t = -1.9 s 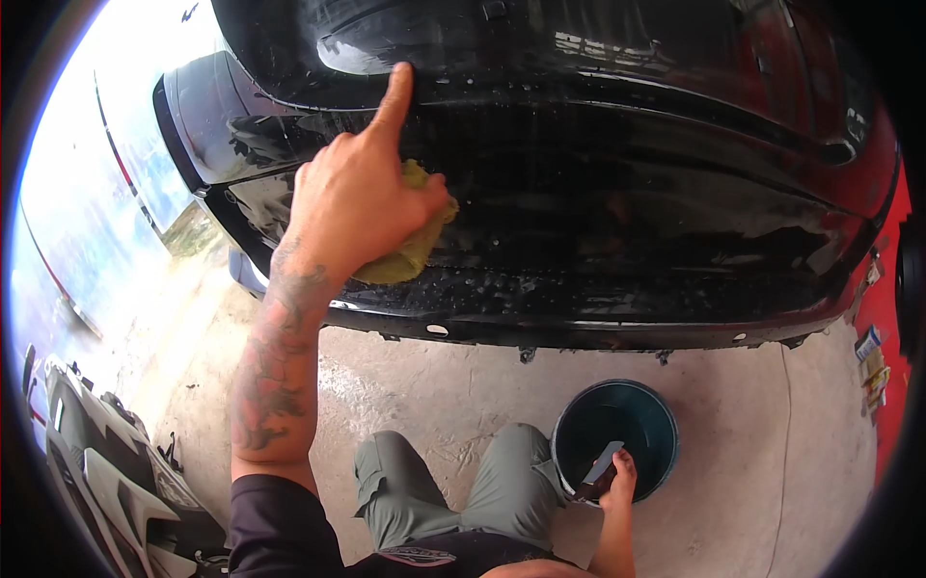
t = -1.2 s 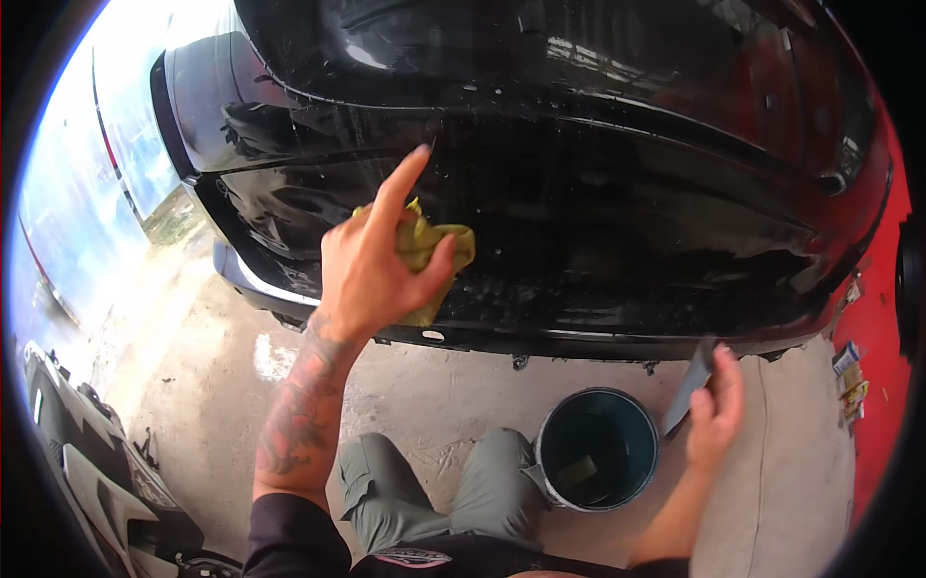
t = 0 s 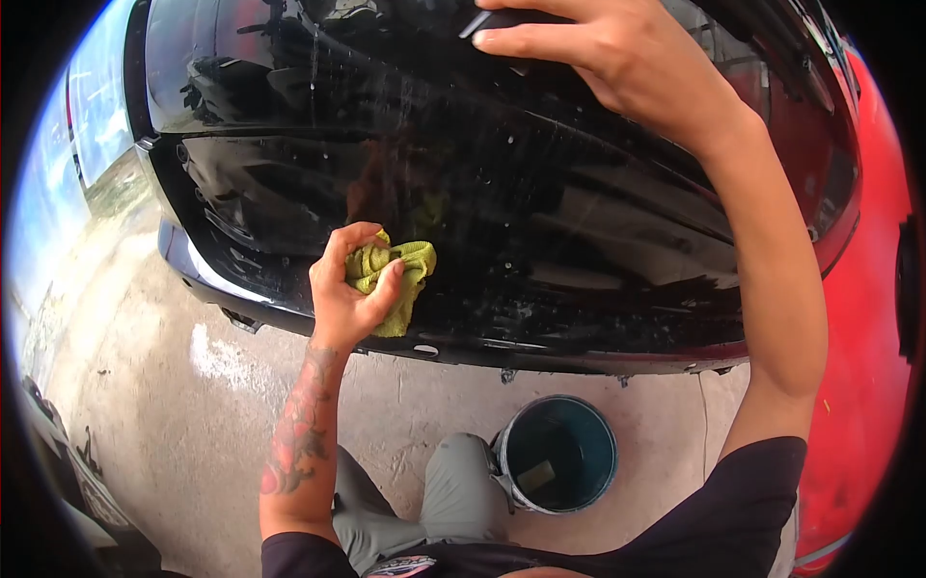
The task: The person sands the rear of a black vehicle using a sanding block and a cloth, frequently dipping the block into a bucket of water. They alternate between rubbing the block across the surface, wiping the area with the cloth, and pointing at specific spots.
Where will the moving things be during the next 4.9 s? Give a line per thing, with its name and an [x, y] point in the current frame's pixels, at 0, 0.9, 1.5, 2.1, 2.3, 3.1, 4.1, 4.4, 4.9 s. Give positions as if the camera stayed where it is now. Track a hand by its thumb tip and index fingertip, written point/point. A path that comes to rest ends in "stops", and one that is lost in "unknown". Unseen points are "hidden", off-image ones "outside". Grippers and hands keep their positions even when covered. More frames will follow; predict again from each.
black sanding block with sandpaper: [499, 17] [489, 27] [512, 31] [476, 23] [542, 26] [536, 34] outside outside outside
right hand: [558, 42]/[498, 42] [553, 46]/[498, 51] [563, 54]/[509, 58] [537, 42]/[481, 48] [586, 51]/[535, 52] [580, 60]/[527, 62] [549, 29]/[499, 22] [555, 39]/[504, 31] [560, 22]/[510, 18]

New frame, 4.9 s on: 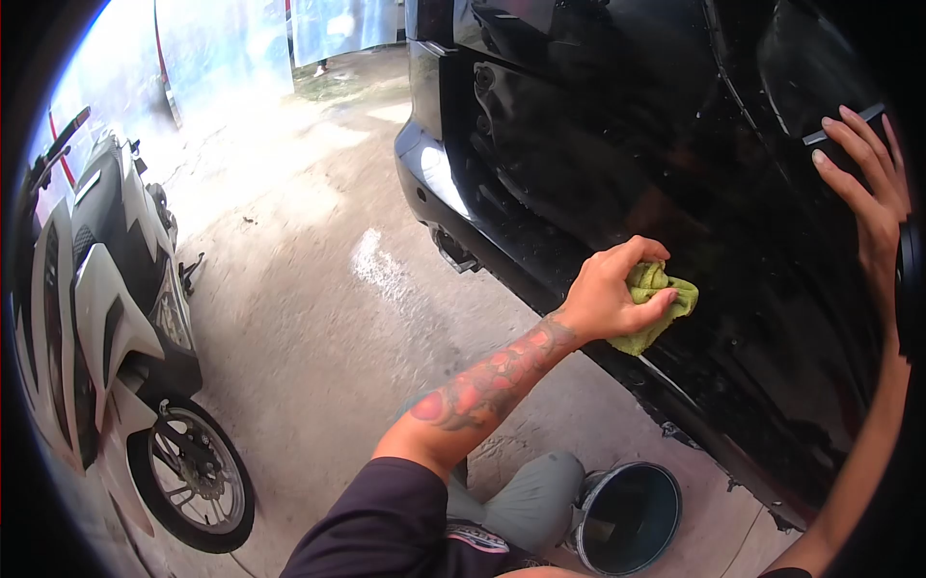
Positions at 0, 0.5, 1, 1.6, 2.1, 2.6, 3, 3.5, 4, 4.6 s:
black sanding block with sandpaper: [851, 143] [861, 152] [858, 168] [841, 157] [834, 167] [855, 206] [843, 198] [839, 185] [841, 192] [829, 161]
right hand: [862, 184]/[838, 159] [870, 190]/[841, 164] [864, 216]/[839, 193] [858, 204]/[831, 178] [849, 195]/[822, 175] [858, 230]/[855, 188] [840, 225]/[836, 195] [841, 219]/[830, 177] [843, 212]/[839, 171] [838, 184]/[834, 145]

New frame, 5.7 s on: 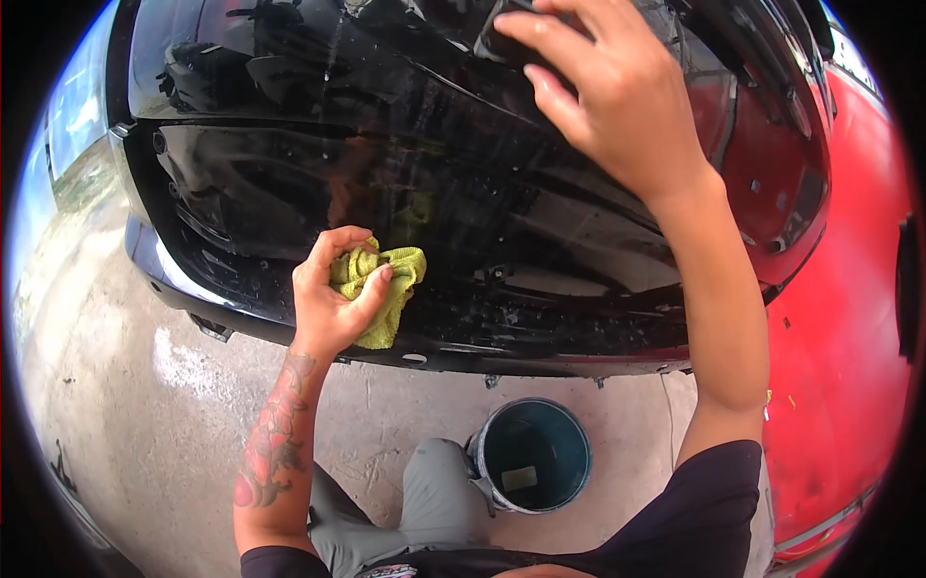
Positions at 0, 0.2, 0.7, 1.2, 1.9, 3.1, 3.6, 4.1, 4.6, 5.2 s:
yellow-green cloth: [380, 289] [381, 289] [379, 289] [379, 290] [379, 289] [380, 290] [382, 291] [466, 342] [448, 467] [325, 355]
black sanding block with sandpaper: [518, 36] [515, 30] [555, 54] [587, 79] [522, 39] [574, 73] [563, 321] [534, 469] [477, 414] [365, 325]
left hand: [385, 269]/[366, 234] [385, 268]/[365, 234] [385, 268]/[366, 234] [385, 270]/[366, 234] [383, 270]/[366, 234] [387, 269]/[369, 237] [386, 267]/[371, 243] [472, 326]/[471, 299] [485, 432]/[473, 411] [331, 291]/[340, 277]
right hand: [548, 61]/[524, 20] [544, 64]/[521, 20] [575, 88]/[542, 46] [603, 106]/[577, 69] [556, 74]/[504, 36] [587, 102]/[546, 60] [559, 346]/[571, 306] [539, 459]/[544, 433] [490, 447]/[498, 408] [362, 96]/[488, 52]

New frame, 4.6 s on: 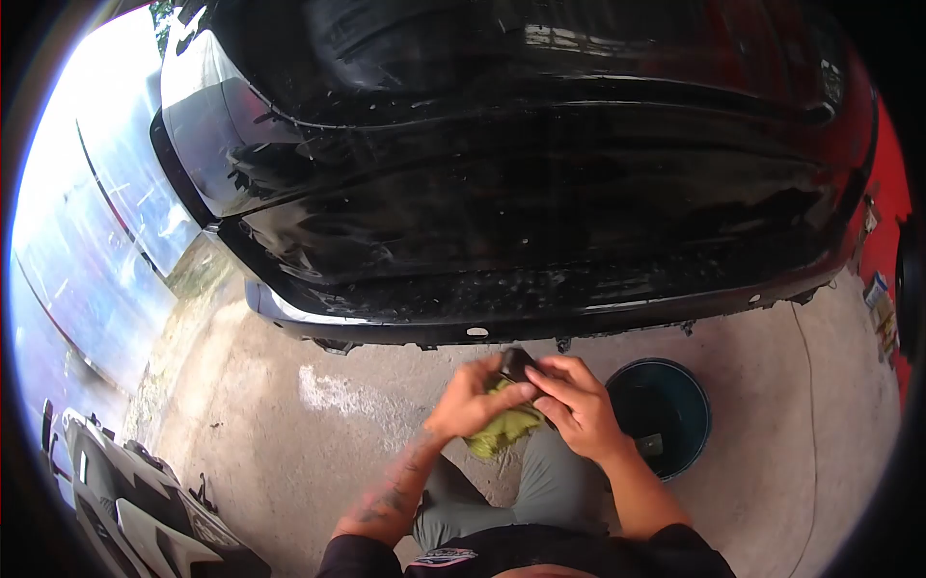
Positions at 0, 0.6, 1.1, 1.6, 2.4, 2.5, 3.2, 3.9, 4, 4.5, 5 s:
yellow-green cloth: [499, 423] [386, 338] [383, 334] [381, 333] [380, 337] [381, 335] [396, 355] [413, 318] [413, 316] [405, 314] [405, 315]
black sanding block with sandpaper: [521, 371] [412, 310] [412, 305] [408, 294] [410, 307] [410, 307] [431, 325] [599, 410] [616, 443] hidden hidden
left hand: [528, 388]/[525, 371] [374, 290]/[392, 279] [371, 285]/[392, 280] [371, 286]/[386, 275] [367, 291]/[389, 281] [367, 291]/[389, 281] [405, 319]/[419, 298] [394, 283]/[416, 255] [385, 279]/[412, 254] [383, 274]/[411, 253] [384, 268]/[408, 253]
right hand: [535, 403]/[536, 364] [321, 168]/[375, 97] [447, 135]/[509, 73] [378, 408]/[353, 350] [572, 482]/[590, 461] [568, 460]/[579, 449] [447, 390]/[462, 350] [586, 423]/[594, 402] [613, 436]/[618, 419] [626, 437]/[631, 432] [616, 462]/[625, 450]

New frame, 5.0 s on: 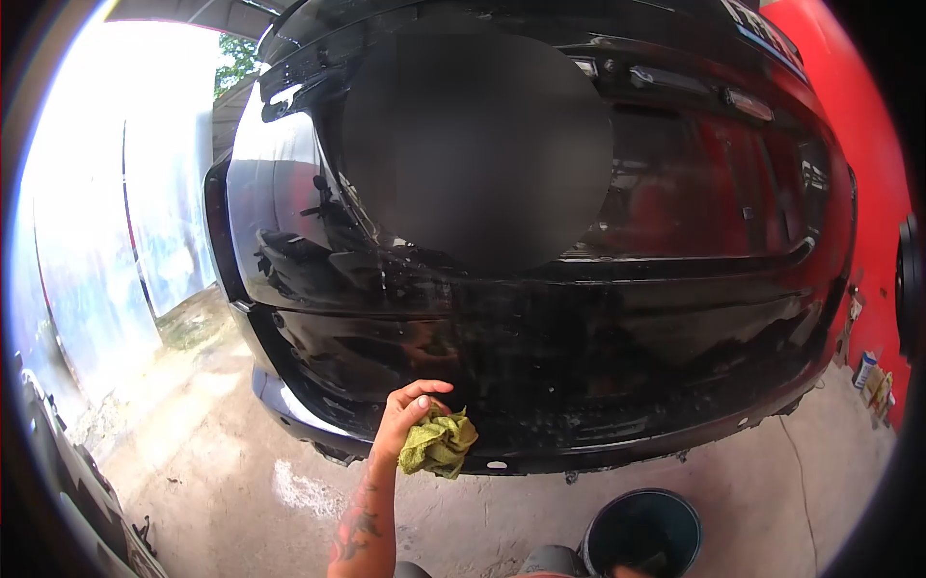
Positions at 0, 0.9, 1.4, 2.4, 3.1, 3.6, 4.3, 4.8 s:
right hand: outside/[616, 569] [616, 566]/[628, 552] stops

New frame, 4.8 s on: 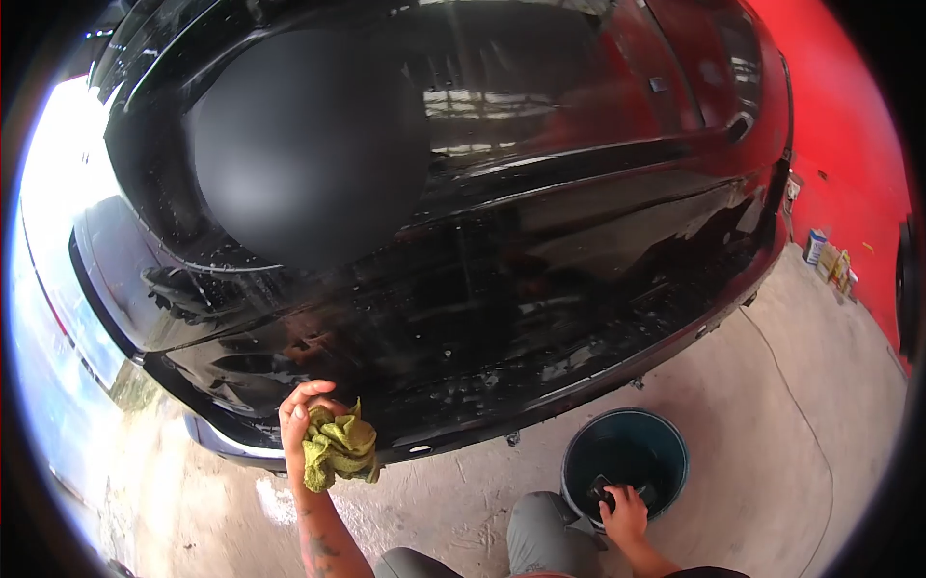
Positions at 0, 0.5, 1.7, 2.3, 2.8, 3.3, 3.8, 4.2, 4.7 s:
yellow-green cloth: [339, 447] [337, 444] [419, 546] [435, 558] [424, 562] [429, 564] [430, 563] [438, 558] [403, 529]
black sanding block with sandpaper: [603, 493] [606, 493] [413, 504] [443, 517] [433, 526] [434, 524] [431, 521] [444, 513] hidden
left hand: [295, 404]/[326, 385] [288, 402]/[317, 381] [407, 517]/[390, 488] [440, 522]/[424, 493] [423, 522]/[397, 485] [426, 527]/[407, 492] [430, 527]/[427, 518] [446, 525]/[432, 495] [406, 499]/[382, 461]
right hand: [601, 507]/[608, 491] [605, 504]/[612, 490] [508, 503]/[505, 469] [457, 530]/[447, 515] [439, 539]/[430, 516] [440, 538]/[432, 514] [442, 537]/[435, 517] [448, 531]/[448, 509] [611, 486]/[612, 478]

